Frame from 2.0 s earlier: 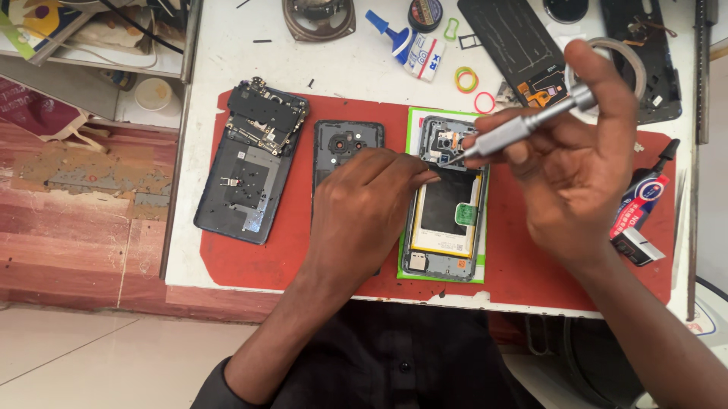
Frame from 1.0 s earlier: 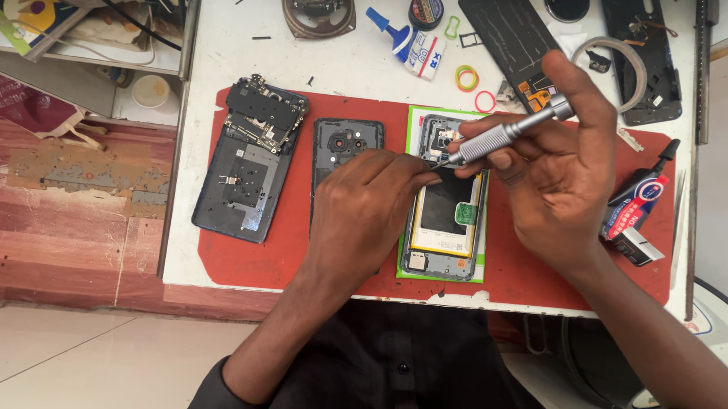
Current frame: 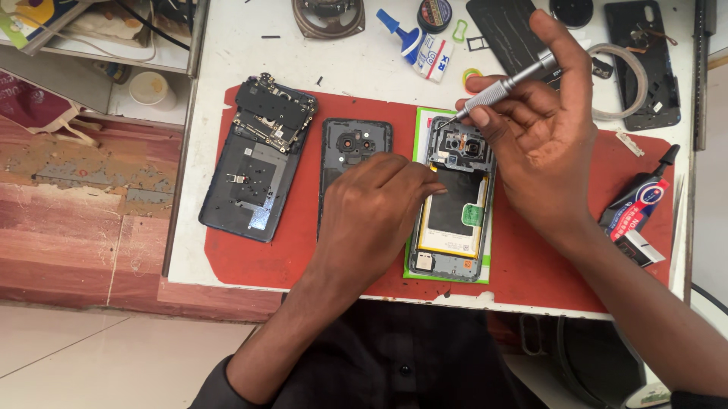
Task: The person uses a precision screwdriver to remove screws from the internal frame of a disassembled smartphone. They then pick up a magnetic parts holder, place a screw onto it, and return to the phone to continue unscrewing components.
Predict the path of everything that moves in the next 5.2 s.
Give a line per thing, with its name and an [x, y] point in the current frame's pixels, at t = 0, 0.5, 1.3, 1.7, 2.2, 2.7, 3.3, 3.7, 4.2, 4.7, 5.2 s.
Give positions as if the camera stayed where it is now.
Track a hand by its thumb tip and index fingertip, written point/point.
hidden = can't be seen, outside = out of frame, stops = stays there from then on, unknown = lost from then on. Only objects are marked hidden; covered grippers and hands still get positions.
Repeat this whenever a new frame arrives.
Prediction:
silver precision screwdriver: [504, 87] [480, 98] [461, 94] [457, 97] [519, 138] [514, 149] [520, 152] [571, 89] [556, 97] stops
left hand: [437, 191]/[426, 182] [437, 192]/[425, 184] [440, 191]/[425, 183] [439, 186]/[427, 178] [439, 186]/[425, 178] [437, 185]/[427, 176] [432, 183]/[428, 177] [437, 193]/[440, 187] [439, 214]/[448, 202] stops
right hand: [476, 110]/[543, 21] [462, 117]/[496, 36] [467, 109]/[451, 52] [465, 111]/[446, 47] [494, 158]/[573, 68] [489, 166]/[566, 84] [497, 165]/[581, 86] [555, 100]/[616, 38] [534, 98]/[579, 56] stops

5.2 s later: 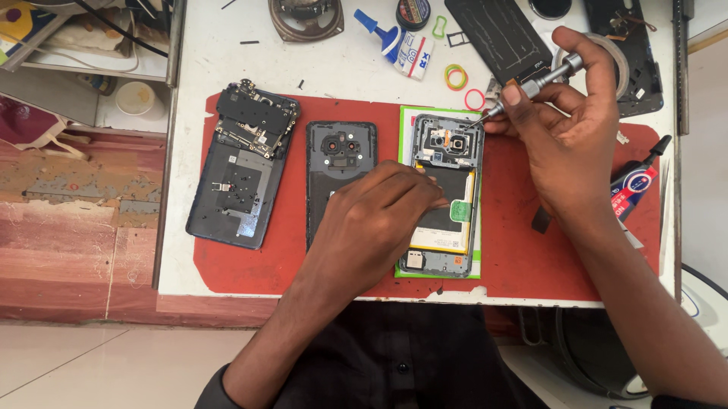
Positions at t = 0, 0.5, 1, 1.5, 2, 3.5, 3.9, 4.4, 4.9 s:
silver precision screwdriver: [531, 87] [531, 89] [530, 90] [521, 87] [514, 89] [511, 89] [518, 92] stops
left hand: [427, 209]/[433, 198] [426, 207]/[432, 198] [431, 208]/[431, 198] [432, 209]/[431, 197] [433, 209]/[430, 200] [435, 192]/[431, 162] [431, 182]/[432, 142] [437, 183]/[441, 127] [432, 186]/[442, 128]
right hand: [510, 91]/[556, 42] [510, 92]/[556, 45] [516, 95]/[560, 44] [505, 92]/[550, 37] [498, 90]/[542, 41] [493, 93]/[542, 41] [498, 95]/[553, 44] [500, 94]/[554, 42] [494, 100]/[554, 42]

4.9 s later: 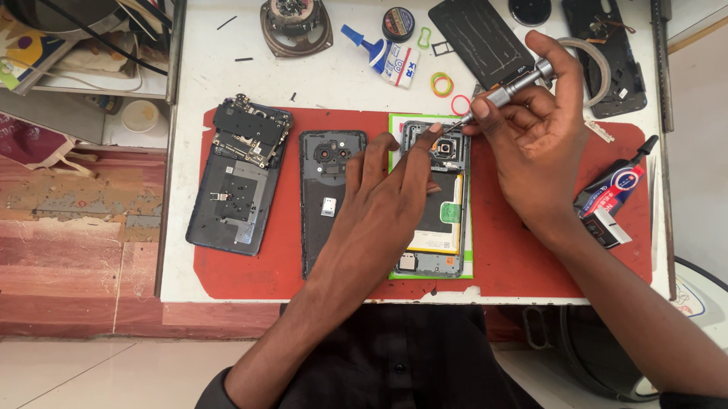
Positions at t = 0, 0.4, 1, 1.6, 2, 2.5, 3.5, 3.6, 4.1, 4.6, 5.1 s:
silver precision screwdriver: [499, 98] [497, 97] [470, 115] [468, 112] [470, 111] [481, 140] [534, 105] [536, 106] [535, 104] [529, 105] [525, 108]
left hand: [421, 190]/[427, 133] [419, 188]/[425, 131] [421, 178]/[410, 174] [429, 193]/[410, 189] [411, 185]/[403, 180] [408, 186]/[395, 178] [428, 201]/[410, 152] [428, 201]/[411, 156] [425, 200]/[413, 174] stops
right hand: [477, 104]/[532, 46] [473, 105]/[528, 47] [480, 125]/[471, 82] [465, 126]/[467, 72] [465, 123]/[481, 68] [463, 154]/[526, 71] [508, 121]/[579, 55] [511, 120]/[581, 56] [512, 110]/[570, 56] [507, 112]/[562, 59] [497, 115]/[554, 58]

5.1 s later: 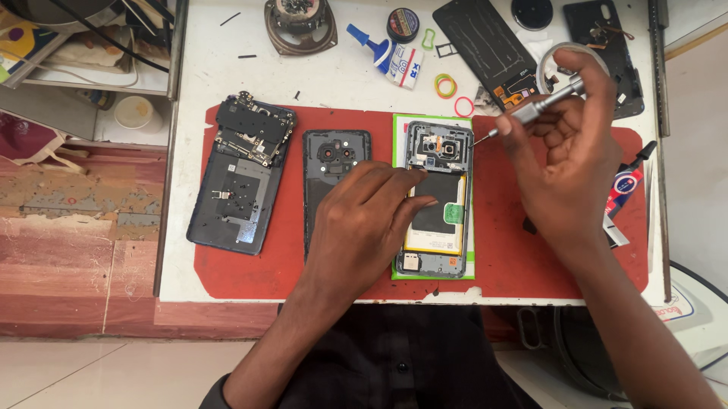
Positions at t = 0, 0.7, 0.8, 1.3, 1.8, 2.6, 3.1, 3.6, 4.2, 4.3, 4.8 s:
silver precision screwdriver: [530, 111] [511, 124] [510, 123] [511, 122] [539, 113] [466, 151] [381, 148] [364, 169] [448, 175] [453, 176] [463, 179]
left hand: [428, 201]/[417, 179] [428, 204]/[419, 185] [427, 204]/[418, 185] [431, 207]/[416, 188] [298, 144]/[313, 140] [340, 222]/[335, 213] [326, 244]/[319, 232] [327, 231]/[314, 219] [380, 222]/[363, 193] [389, 217]/[374, 194] [387, 210]/[386, 197]
right hand: [502, 118]/[560, 63] [508, 136]/[525, 78] [502, 138]/[525, 79] [513, 133]/[530, 73] [523, 131]/[575, 64] [449, 154]/[514, 96] [368, 165]/[408, 99] [360, 186]/[385, 108] [433, 185]/[493, 119] [436, 187]/[495, 121] [447, 189]/[504, 130]

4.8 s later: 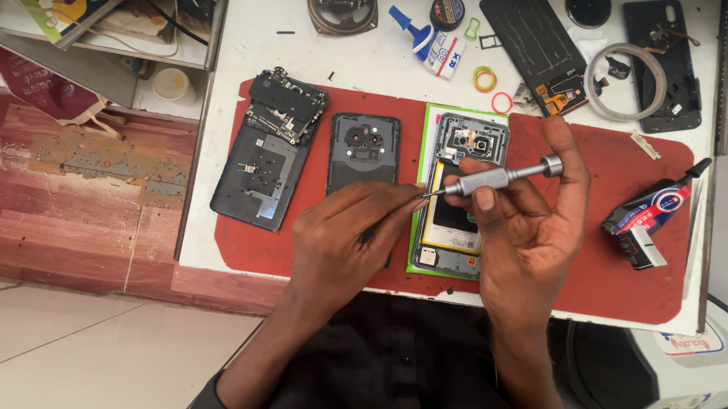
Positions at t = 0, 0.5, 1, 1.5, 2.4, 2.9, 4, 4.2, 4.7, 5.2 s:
silver precision screwdriver: [498, 178] [559, 209] [556, 229] [553, 228] [552, 226] [554, 225] [570, 235] [567, 235] [550, 249] [538, 246]
left hand: [413, 203]/[414, 188] [429, 261]/[440, 248] [457, 283]/[465, 270] [452, 285]/[459, 269] [457, 275]/[461, 269] [465, 278]/[464, 272] [466, 274]/[464, 269] [464, 273]/[462, 268] [467, 275]/[462, 263] [437, 239]/[450, 222]
right hand: [480, 187]/[550, 130] [553, 211]/[597, 165] [547, 226]/[588, 186] [539, 224]/[585, 183] [538, 217]/[574, 184] [542, 214]/[579, 183] [553, 228]/[632, 201] [548, 231]/[626, 202] [528, 248]/[595, 218] [532, 252]/[569, 221]

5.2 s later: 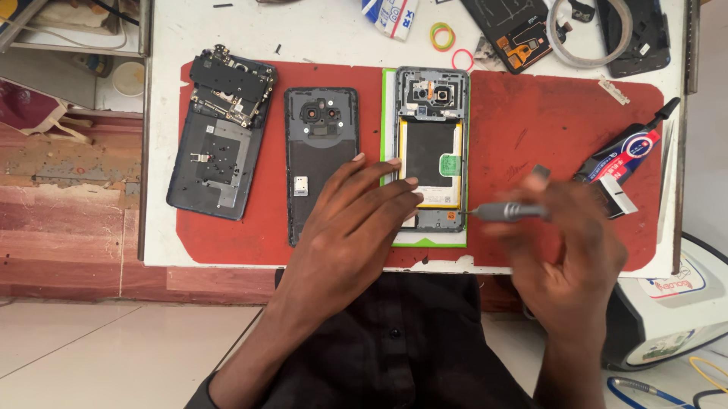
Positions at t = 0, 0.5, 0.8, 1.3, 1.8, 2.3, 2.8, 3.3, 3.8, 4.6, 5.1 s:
silver precision screwdriver: [506, 211] [500, 212] [503, 212] [512, 211] [508, 214] [540, 189] [482, 182] [494, 180] [489, 185] [499, 185] [505, 167]
left hand: [402, 216]/[412, 197] [402, 220]/[407, 205] [404, 219]/[406, 205] [407, 215]/[405, 204] [409, 217]/[407, 206] [407, 217]/[407, 205] [406, 219]/[405, 209] [404, 218]/[406, 207] [395, 214]/[399, 201] [397, 216]/[403, 205] [416, 253]/[426, 222]
right hand: [504, 217]/[533, 181] [497, 219]/[523, 179] [513, 213]/[535, 177] [503, 217]/[548, 179] [504, 216]/[538, 177] [508, 200]/[586, 151] [465, 189]/[533, 131] [482, 182]/[542, 126] [465, 182]/[542, 133] [469, 183]/[549, 134] [477, 158]/[540, 118]

